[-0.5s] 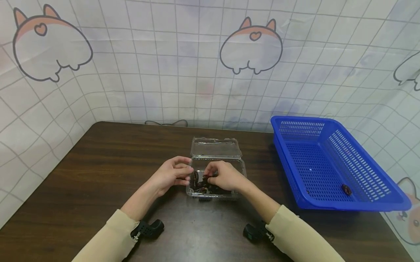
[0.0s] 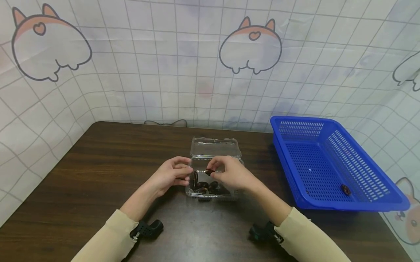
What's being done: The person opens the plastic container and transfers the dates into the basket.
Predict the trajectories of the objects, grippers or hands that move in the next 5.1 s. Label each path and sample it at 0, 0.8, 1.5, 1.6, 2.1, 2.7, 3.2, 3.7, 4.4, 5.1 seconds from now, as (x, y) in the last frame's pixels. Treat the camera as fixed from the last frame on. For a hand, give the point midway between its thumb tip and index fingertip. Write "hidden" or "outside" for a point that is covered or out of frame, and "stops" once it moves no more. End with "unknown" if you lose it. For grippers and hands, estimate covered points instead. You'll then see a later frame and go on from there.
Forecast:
reddish-brown date: (210, 172) (235, 165) (261, 160) (265, 160) (282, 159) (301, 161) (310, 165) (308, 170) (312, 188) (312, 188)
right hand: (209, 171) (233, 164) (258, 161) (261, 160) (278, 159) (296, 160) (305, 163) (308, 164) (287, 153) (248, 162)

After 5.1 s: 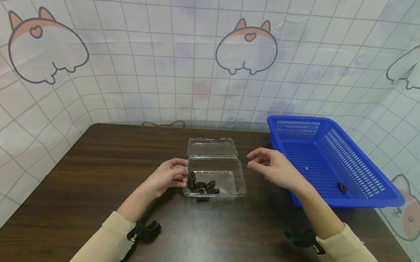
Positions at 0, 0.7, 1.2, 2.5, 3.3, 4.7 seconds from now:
dark brown date: (211, 186) (211, 186) (211, 186) (211, 186) (209, 187) (228, 165)
right hand: (245, 161) (221, 168) (211, 172) (211, 179) (211, 184) (228, 165)

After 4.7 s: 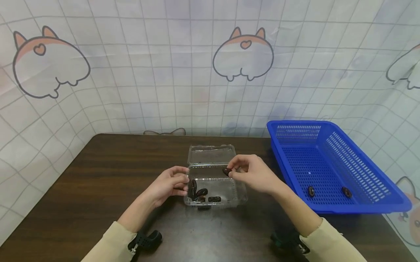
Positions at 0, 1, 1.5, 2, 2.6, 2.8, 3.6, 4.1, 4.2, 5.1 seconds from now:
dark brown date: (228, 172) (254, 159) (276, 156) (291, 158) (302, 169) (314, 200) stops
right hand: (227, 171) (253, 158) (274, 156) (290, 158) (301, 162) (301, 161) (264, 163) (231, 176) (226, 178) (212, 186)

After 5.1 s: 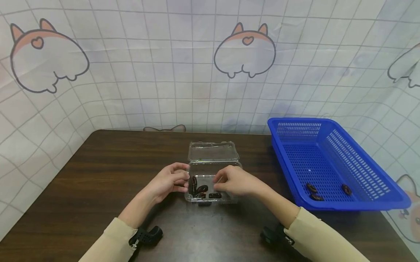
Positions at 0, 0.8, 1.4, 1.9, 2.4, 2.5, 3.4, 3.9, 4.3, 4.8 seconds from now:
dark brown date: (215, 196) (213, 195) (212, 195) (211, 195) (210, 191) (210, 188) (219, 177) (226, 173) (234, 167) (253, 160)
right hand: (213, 183) (214, 190) (214, 193) (214, 193) (212, 190) (211, 187) (219, 176) (225, 174) (233, 167) (250, 161)

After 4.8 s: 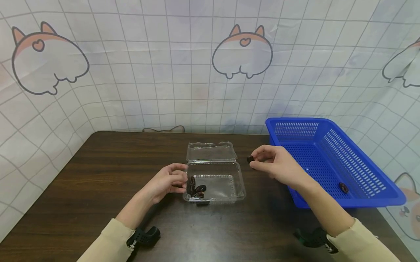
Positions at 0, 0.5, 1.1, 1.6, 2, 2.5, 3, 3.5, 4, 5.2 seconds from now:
dark brown date: (251, 159) (269, 156) (288, 157) (298, 161) (302, 163) (299, 178) stops
right hand: (248, 160) (265, 156) (283, 156) (294, 159) (297, 161) (293, 161) (270, 159) (234, 171) (214, 177) (203, 183)

